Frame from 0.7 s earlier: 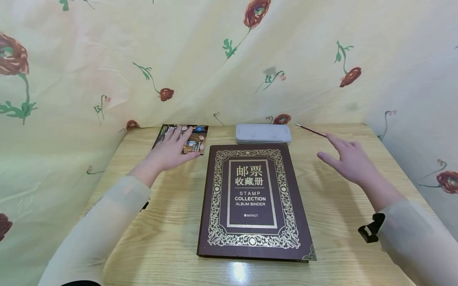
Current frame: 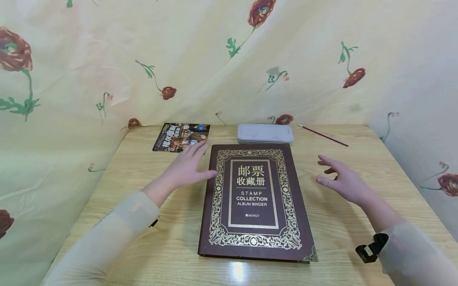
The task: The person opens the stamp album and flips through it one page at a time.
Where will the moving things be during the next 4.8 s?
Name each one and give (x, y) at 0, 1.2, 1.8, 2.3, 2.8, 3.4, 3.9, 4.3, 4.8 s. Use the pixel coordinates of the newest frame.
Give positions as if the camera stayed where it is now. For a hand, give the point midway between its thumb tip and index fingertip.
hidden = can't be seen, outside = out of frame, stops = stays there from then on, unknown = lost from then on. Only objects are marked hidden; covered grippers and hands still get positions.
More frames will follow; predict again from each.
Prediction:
maroon stamp album front cover: (253, 195) (253, 196) (251, 193) (248, 189) (239, 185) (224, 180) (217, 179) (210, 178) (199, 178)
left hand: (220, 156) (249, 182) (248, 175) (252, 163) (261, 152) (257, 134) (251, 136) (239, 134) (216, 131)
right hand: (325, 167) (307, 186) (306, 180) (302, 169) (291, 156) (265, 145) (252, 146) (256, 154) (276, 171)

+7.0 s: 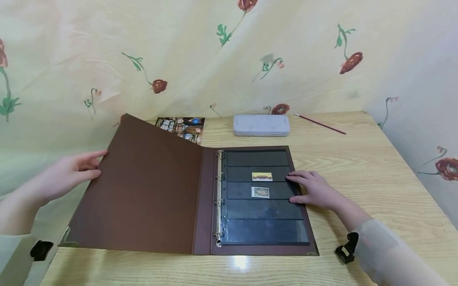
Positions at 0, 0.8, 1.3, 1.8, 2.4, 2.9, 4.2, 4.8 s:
maroon stamp album front cover: (143, 189) (142, 197) (146, 200) (149, 201) stops
left hand: (112, 161) (115, 180) (120, 186) (124, 190) (126, 192) (127, 193) (133, 183) (150, 174)

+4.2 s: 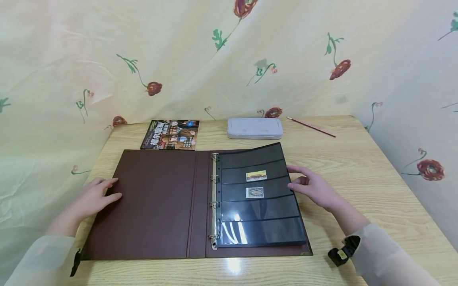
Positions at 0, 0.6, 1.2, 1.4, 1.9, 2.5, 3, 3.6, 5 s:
black album page with yellow and grey stamps: (256, 195) (256, 193) (255, 188) (254, 187) (250, 185) (243, 183) (239, 181) (229, 179) (214, 178)
left hand: (127, 186) (145, 176) (168, 164) (177, 158) (199, 150) (227, 144) (235, 139) (235, 136) (226, 131)
right hand: (294, 177) (293, 173) (288, 161) (285, 159) (277, 155) (264, 149) (255, 144) (239, 141) (230, 142)

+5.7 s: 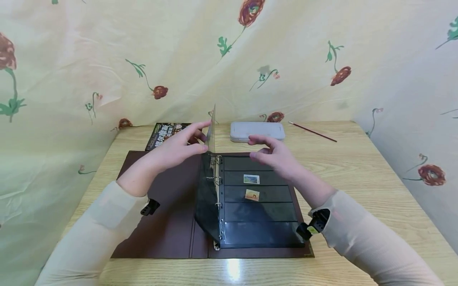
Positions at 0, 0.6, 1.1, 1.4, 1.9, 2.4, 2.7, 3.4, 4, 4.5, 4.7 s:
black album page with yellow and grey stamps: (208, 181) (201, 181) (194, 182) (190, 183) (182, 185) (179, 187) (177, 190) (177, 196) (180, 198) stops
left hand: (217, 134) (201, 135) (190, 139) (184, 141) (173, 145) (165, 151) (157, 156) (153, 172) (156, 182) (157, 185) (158, 186)
right hand: (257, 145) (279, 157) (285, 168) (285, 174) (284, 182) stops

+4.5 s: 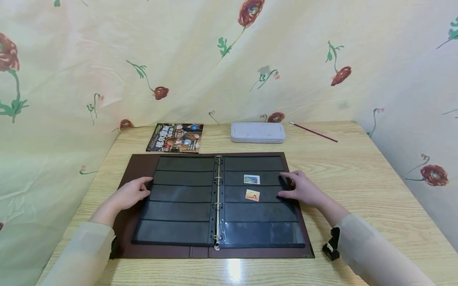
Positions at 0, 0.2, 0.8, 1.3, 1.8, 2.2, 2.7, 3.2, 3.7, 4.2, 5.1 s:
black album page with blue and orange stamps: (258, 199) (258, 199) (258, 199) (258, 199) (258, 198) (258, 198) (258, 198) (258, 198) (258, 196) (257, 195) (255, 190)
left hand: (158, 186) (159, 186) (159, 187) (159, 187) (160, 184) (162, 179) (163, 175) (164, 173) (165, 158) (168, 152) (193, 151)
right hand: (287, 183) (286, 183) (287, 181) (291, 177) (292, 177) (294, 174) (293, 173) (290, 172) (288, 166) (284, 166) (280, 151)

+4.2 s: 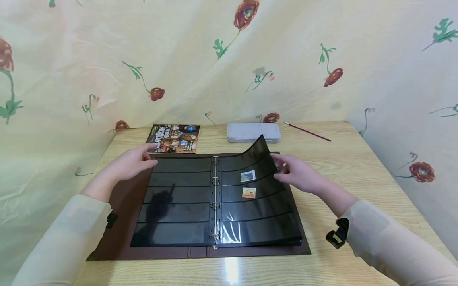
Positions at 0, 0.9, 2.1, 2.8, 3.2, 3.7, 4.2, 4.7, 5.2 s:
black album page with blue and orange stamps: (254, 194) (252, 188) (239, 183) (230, 184) (225, 184) (218, 184) (203, 183) (194, 183) (191, 183)
left hand: (165, 153) (190, 151) (231, 139) (236, 134) (237, 134) (228, 135) (211, 137) (197, 137) (192, 138)
right hand: (280, 165) (276, 150) (253, 140) (238, 145) (235, 145) (235, 151) (247, 152) (261, 152) (278, 156)

